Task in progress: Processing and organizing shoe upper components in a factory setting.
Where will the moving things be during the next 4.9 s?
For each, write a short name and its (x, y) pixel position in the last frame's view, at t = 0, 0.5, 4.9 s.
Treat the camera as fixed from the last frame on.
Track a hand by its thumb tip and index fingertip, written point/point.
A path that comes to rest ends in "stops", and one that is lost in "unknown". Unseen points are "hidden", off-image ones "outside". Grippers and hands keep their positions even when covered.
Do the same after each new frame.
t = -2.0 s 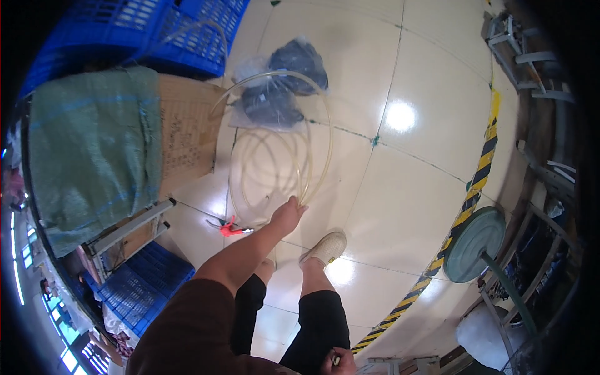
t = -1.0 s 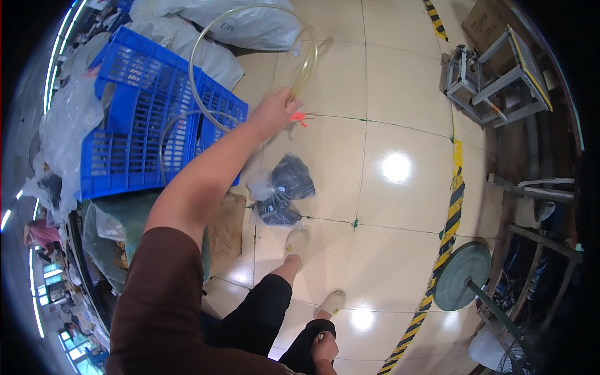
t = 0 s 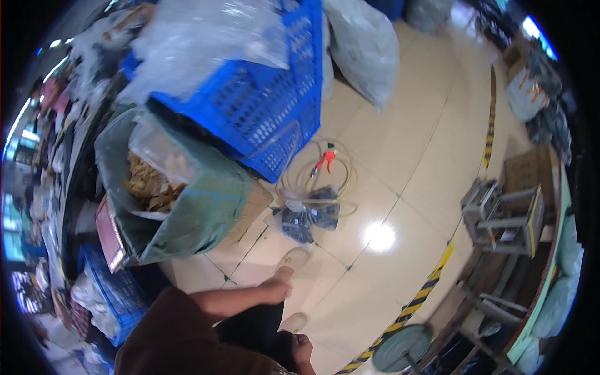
left hand: (291, 288)/(290, 286) (243, 369)/(243, 359) unknown
right hand: (293, 337)/(295, 339) (318, 350)/(326, 349) (157, 142)/(159, 143)

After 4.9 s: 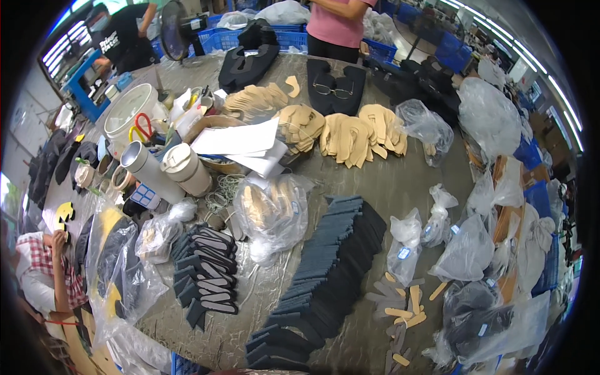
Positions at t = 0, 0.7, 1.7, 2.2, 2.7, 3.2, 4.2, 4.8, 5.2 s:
grey adhesive strip: hidden hidden hidden hidden (270, 374) outside (270, 352) (288, 360) (288, 361)
bunch of tan-backed strips: hidden hidden (230, 363) (261, 363) hidden hidden hidden hidden hidden
right hand: (355, 325)/(355, 328) outside (261, 371)/(268, 351) (282, 370)/(285, 362) (279, 373)/(278, 372) outside (324, 370)/(325, 370) outside/(301, 372) (301, 374)/(301, 373)

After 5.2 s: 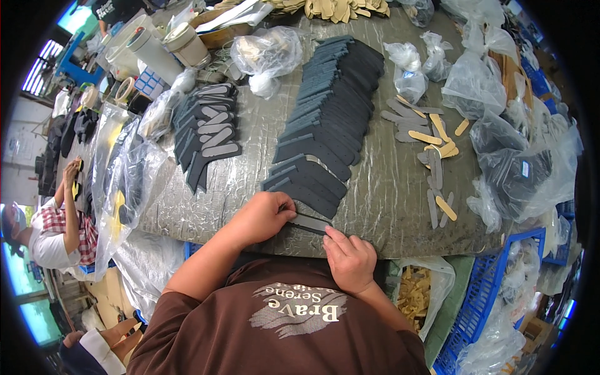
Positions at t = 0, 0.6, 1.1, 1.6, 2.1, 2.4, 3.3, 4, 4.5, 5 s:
black angled fabric piece: (294, 225) (293, 225) (199, 161) (199, 161) (199, 161) (199, 161) (199, 161) (199, 161) hidden hidden
black angled fabric piece: (300, 192) (300, 192) (295, 205) (285, 207) (285, 207) (285, 207) (300, 214) (258, 185) (196, 165) (196, 165)
grey adhesive strip: (309, 222) (307, 223) (219, 149) (219, 149) (219, 149) (219, 149) (219, 149) (219, 149) hidden hidden
grey adhesive strip: hidden hidden hidden hidden (307, 256) (297, 201) (311, 214) (277, 183) (216, 153) (216, 153)
left hand: (290, 216)/(288, 214) (282, 215)/(280, 213) (253, 192)/(241, 159) (315, 265)/(315, 208) (299, 240)/(301, 232) (270, 197)/(269, 196) (293, 204)/(291, 201) (249, 189)/(245, 186) (316, 253)/(311, 196) (318, 267)/(318, 208)
right hand: (329, 248)/(329, 242) (327, 240)/(331, 234) (318, 220)/(316, 206) (299, 237)/(295, 237) (308, 233)/(302, 232) (380, 211)/(383, 207) (329, 241)/(327, 235) (327, 232)/(331, 222) (296, 232)/(293, 225) (297, 236)/(294, 237)

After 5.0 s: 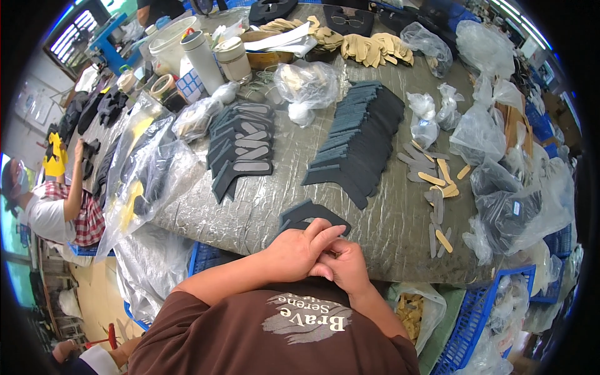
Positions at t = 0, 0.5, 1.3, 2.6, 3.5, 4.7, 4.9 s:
black angled fabric piece: (296, 225) (300, 227) (306, 231) (228, 175) stops
black angled fabric piece: (310, 208) (310, 208) (310, 208) (302, 226) (300, 225) (300, 225) (310, 227)
grey adhesive strip: hidden (318, 265) (316, 231) (250, 167) stops
grey adhesive strip: hidden hidden hidden hidden hidden (315, 218) (320, 230)
bunch of tan backing papers: hidden (325, 271) hidden hidden hidden (374, 251) (366, 253)
left hand: (332, 281)/(339, 229) (321, 251)/(329, 243) (297, 227)/(293, 227) (269, 192)/(258, 165) (330, 279)/(338, 227) (296, 222)/(295, 219) (302, 222)/(299, 222)
right hand: (315, 253)/(312, 253) (328, 252)/(321, 247) (333, 253)/(333, 247) (325, 248)/(324, 244) (315, 253)/(310, 251) (387, 235)/(383, 235) (342, 252)/(343, 246)

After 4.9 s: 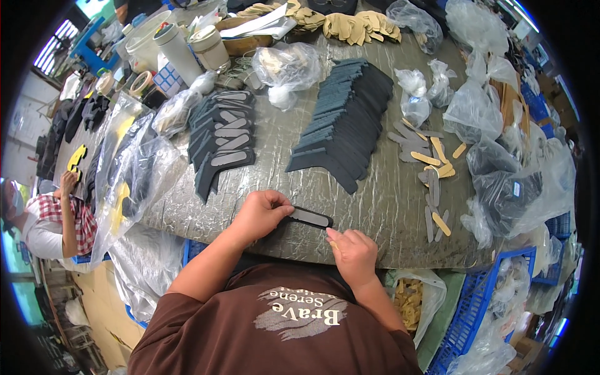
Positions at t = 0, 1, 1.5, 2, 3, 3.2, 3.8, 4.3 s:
black angled fabric piece: (297, 216) (301, 214) (306, 213) (302, 217) (212, 169) stops
grey adhesive strip: (308, 217) (312, 217) (312, 220) (312, 217) (231, 159) stops
bunch of tan backing papers: (358, 239) (326, 246) (327, 245) (327, 242) hidden hidden (314, 238) (319, 245)
left hand: (289, 210)/(286, 210) (293, 209)/(290, 206) (297, 218)/(290, 214) (294, 210)/(290, 207) (320, 256)/(318, 202) (320, 264)/(321, 205) (316, 277)/(317, 212) (303, 244)/(306, 234)
right hand: (333, 239)/(333, 234) (330, 240)/(328, 235) (332, 243)/(330, 235) (331, 242)/(330, 236) (299, 231)/(296, 227) (302, 238)/(299, 236) (298, 243)/(295, 241) (313, 237)/(309, 230)

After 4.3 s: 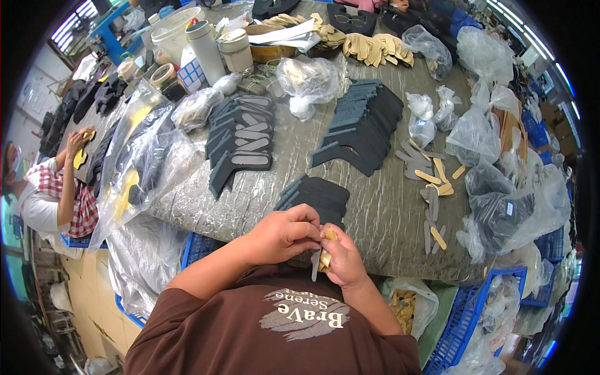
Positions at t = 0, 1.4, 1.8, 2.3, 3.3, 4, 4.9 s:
black angled fabric piece: hidden (301, 233) (301, 233) (310, 235) (303, 267) (323, 267) (295, 232)
grey adhesive strip: (316, 263) (312, 231) (308, 222) (327, 202) (337, 208) (336, 213) (297, 216)
bunch of tan-backed strips: hidden hidden (261, 253) (272, 255) (296, 261) (296, 253) (256, 253)
left hand: (313, 246)/(318, 237) (294, 224)/(291, 225) (287, 220)/(285, 221) (300, 203)/(298, 205) (337, 234)/(338, 241) (318, 217)/(321, 225) (278, 217)/(277, 216)
right hand: (323, 241)/(319, 234) (340, 264)/(341, 250) (334, 245)/(342, 239) (323, 242)/(328, 231) (323, 227)/(323, 221) (359, 239)/(359, 230) (332, 255)/(333, 242)

